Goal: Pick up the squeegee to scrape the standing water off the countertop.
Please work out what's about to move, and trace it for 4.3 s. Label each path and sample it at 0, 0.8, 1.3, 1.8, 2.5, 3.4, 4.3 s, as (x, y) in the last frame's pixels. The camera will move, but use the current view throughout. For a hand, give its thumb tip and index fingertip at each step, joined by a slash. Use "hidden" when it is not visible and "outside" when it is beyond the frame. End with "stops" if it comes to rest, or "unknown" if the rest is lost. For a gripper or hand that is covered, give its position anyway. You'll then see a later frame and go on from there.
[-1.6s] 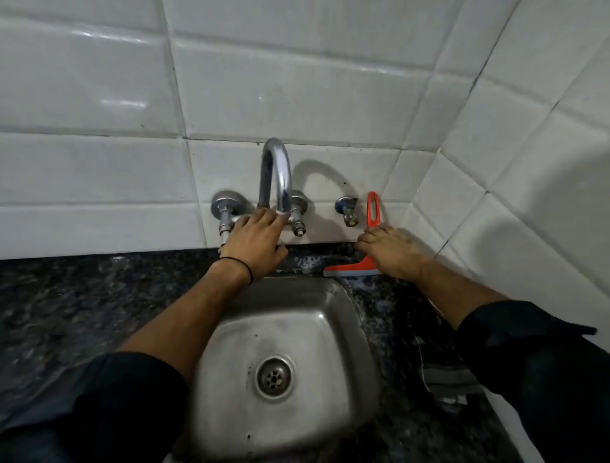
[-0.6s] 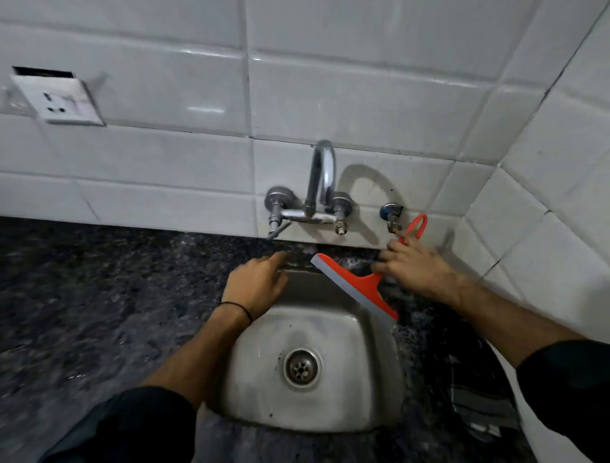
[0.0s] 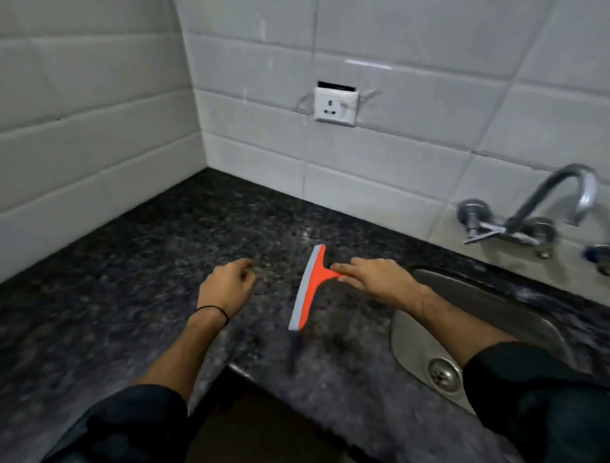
orange squeegee with grey blade: (321, 274) (171, 174) (156, 176) (178, 189) (174, 175) (188, 215) (75, 224)
left hand: (251, 269)/(252, 261) (153, 229)/(136, 215) (158, 235)/(134, 222) (151, 232)/(127, 223) (138, 253)/(94, 242) (117, 256)/(84, 251) (114, 295)/(49, 284)
right hand: (338, 279)/(328, 265) (190, 182)/(179, 174) (174, 174)/(162, 175) (191, 187)/(186, 190) (187, 182)/(183, 180) (201, 212)/(193, 216) (93, 221)/(87, 221)

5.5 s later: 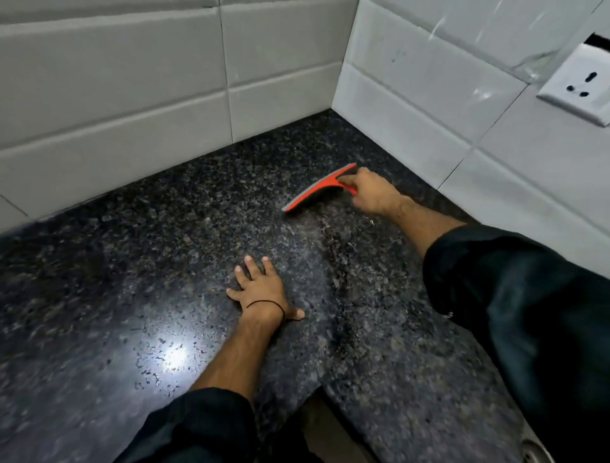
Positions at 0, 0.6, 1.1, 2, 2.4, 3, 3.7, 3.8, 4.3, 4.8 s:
orange squeegee with grey blade: (332, 181) (336, 193) (427, 226) (348, 158) (455, 224) (331, 234) (403, 297) (430, 309) (476, 267) (376, 232)
left hand: (302, 315)/(261, 257) (294, 303)/(255, 258) (334, 249)/(312, 205) (332, 249)/(308, 202) (339, 242)/(315, 204) (302, 343)/(242, 287) (277, 367)/(216, 310) (297, 357)/(244, 302) (385, 370)/(339, 305) (381, 371)/(337, 302)
right hand: (355, 199)/(339, 183) (355, 200)/(347, 194) (464, 228)/(437, 221) (366, 162)/(358, 160) (479, 236)/(461, 225) (365, 240)/(335, 230) (441, 297)/(415, 287) (470, 312)/(442, 302) (516, 282)/(480, 265) (403, 232)/(381, 229)

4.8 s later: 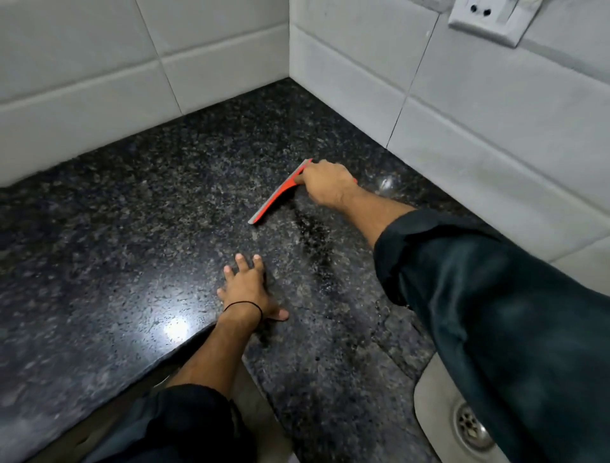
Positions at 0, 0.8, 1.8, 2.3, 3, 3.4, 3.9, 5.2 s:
orange squeegee with grey blade: (290, 183) (460, 243) (456, 244) (497, 284) (351, 296) (458, 362) (424, 244) (385, 324)
left hand: (286, 318)/(254, 254) (344, 290)/(316, 238) (346, 276)/(327, 221) (351, 299)/(327, 259) (291, 388)/(257, 302) (317, 356)/(281, 288) (355, 371)/(335, 288) (277, 326)/(264, 292)
right hand: (315, 181)/(300, 180) (504, 272)/(463, 250) (471, 264)/(472, 254) (530, 320)/(493, 291) (381, 302)/(362, 289) (516, 373)/(459, 356) (463, 260)/(424, 244) (438, 339)/(392, 315)

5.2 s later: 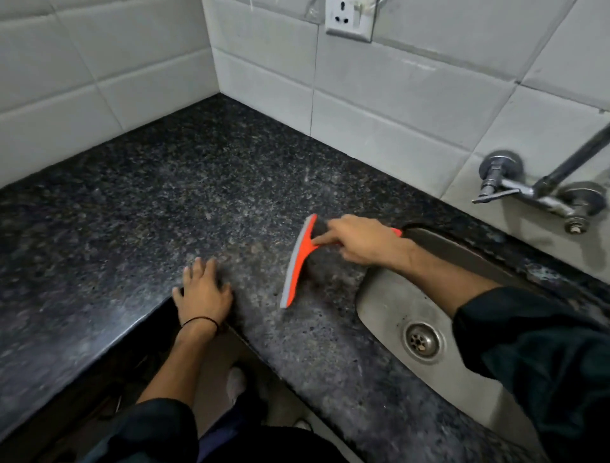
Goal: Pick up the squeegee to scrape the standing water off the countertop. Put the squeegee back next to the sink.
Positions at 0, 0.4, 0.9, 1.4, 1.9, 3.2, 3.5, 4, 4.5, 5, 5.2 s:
orange squeegee with grey blade: (307, 247) (243, 277) (386, 267) (339, 239) (424, 268) (405, 256) (418, 264) (493, 275) outside outside outside
left hand: (227, 280)/(212, 258) (197, 303)/(188, 279) (267, 296)/(254, 271) (286, 301)/(267, 269) (304, 273)/(282, 250) (329, 237)/(323, 220) (367, 247)/(370, 245) (414, 248)/(424, 242) (564, 244)/(581, 211) (562, 253)/(581, 200) (554, 250)/(572, 201)
right hand: (344, 245)/(311, 241) (261, 264)/(250, 266) (421, 262)/(388, 255) (368, 238)/(346, 233) (461, 284)/(425, 266) (449, 282)/(415, 263) (438, 297)/(426, 269) (525, 276)/(488, 276) outside outside outside

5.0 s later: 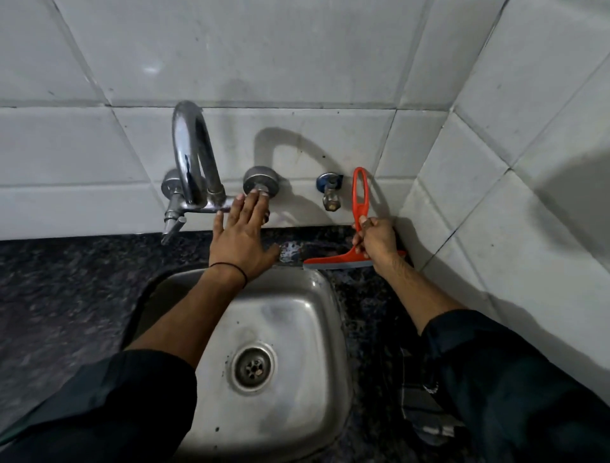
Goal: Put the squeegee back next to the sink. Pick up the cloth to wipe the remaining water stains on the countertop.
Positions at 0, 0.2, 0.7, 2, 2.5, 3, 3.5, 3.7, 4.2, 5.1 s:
orange squeegee with grey blade: (357, 252) (354, 252) (353, 240) (353, 240) hidden hidden hidden hidden hidden hidden
dark checked cloth: (427, 410) (427, 410) (427, 410) (254, 410) outside outside outside outside outside outside
left hand: (279, 244)/(263, 190) (274, 243)/(259, 193) (318, 297)/(311, 263) (161, 417)/(173, 425) outside outside outside outside outside outside
right hand: (364, 217)/(355, 231) (362, 217)/(355, 230) (403, 294)/(398, 285) (266, 386)/(259, 344) outside outside outside outside outside outside

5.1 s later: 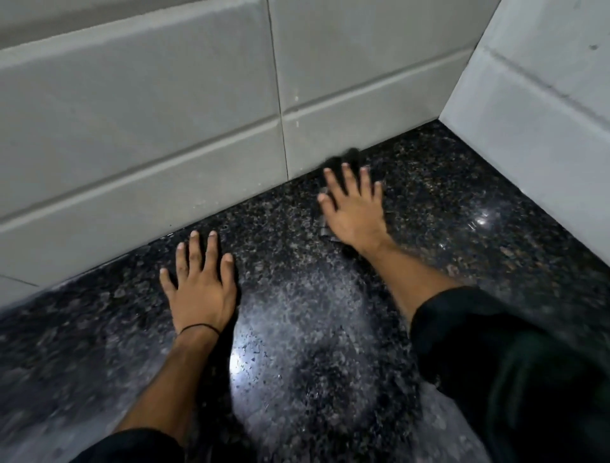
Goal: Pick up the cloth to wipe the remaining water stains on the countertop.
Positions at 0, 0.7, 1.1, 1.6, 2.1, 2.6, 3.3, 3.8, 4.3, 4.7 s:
dark checked cloth: (343, 196) (322, 228) (375, 299) (338, 397) (384, 414) (466, 282) (458, 224) (544, 319) (571, 383) (527, 368)
left hand: (225, 258)/(211, 234) (214, 258)/(206, 232) (250, 349)/(238, 311) (249, 355)/(234, 317) (316, 361)/(310, 322) (391, 280)/(377, 245) (400, 267)/(383, 232) (396, 266)/(378, 232) (464, 335)/(457, 288) (472, 382)/(461, 328)
right hand: (323, 194)/(330, 169) (296, 219)/(298, 190) (350, 299)/(335, 265) (321, 418)/(303, 371) (362, 430)/(351, 377) (436, 274)/(438, 239) (443, 227)/(428, 201) (530, 330)/(519, 290) (573, 401)/(543, 359) (502, 381)/(494, 337)

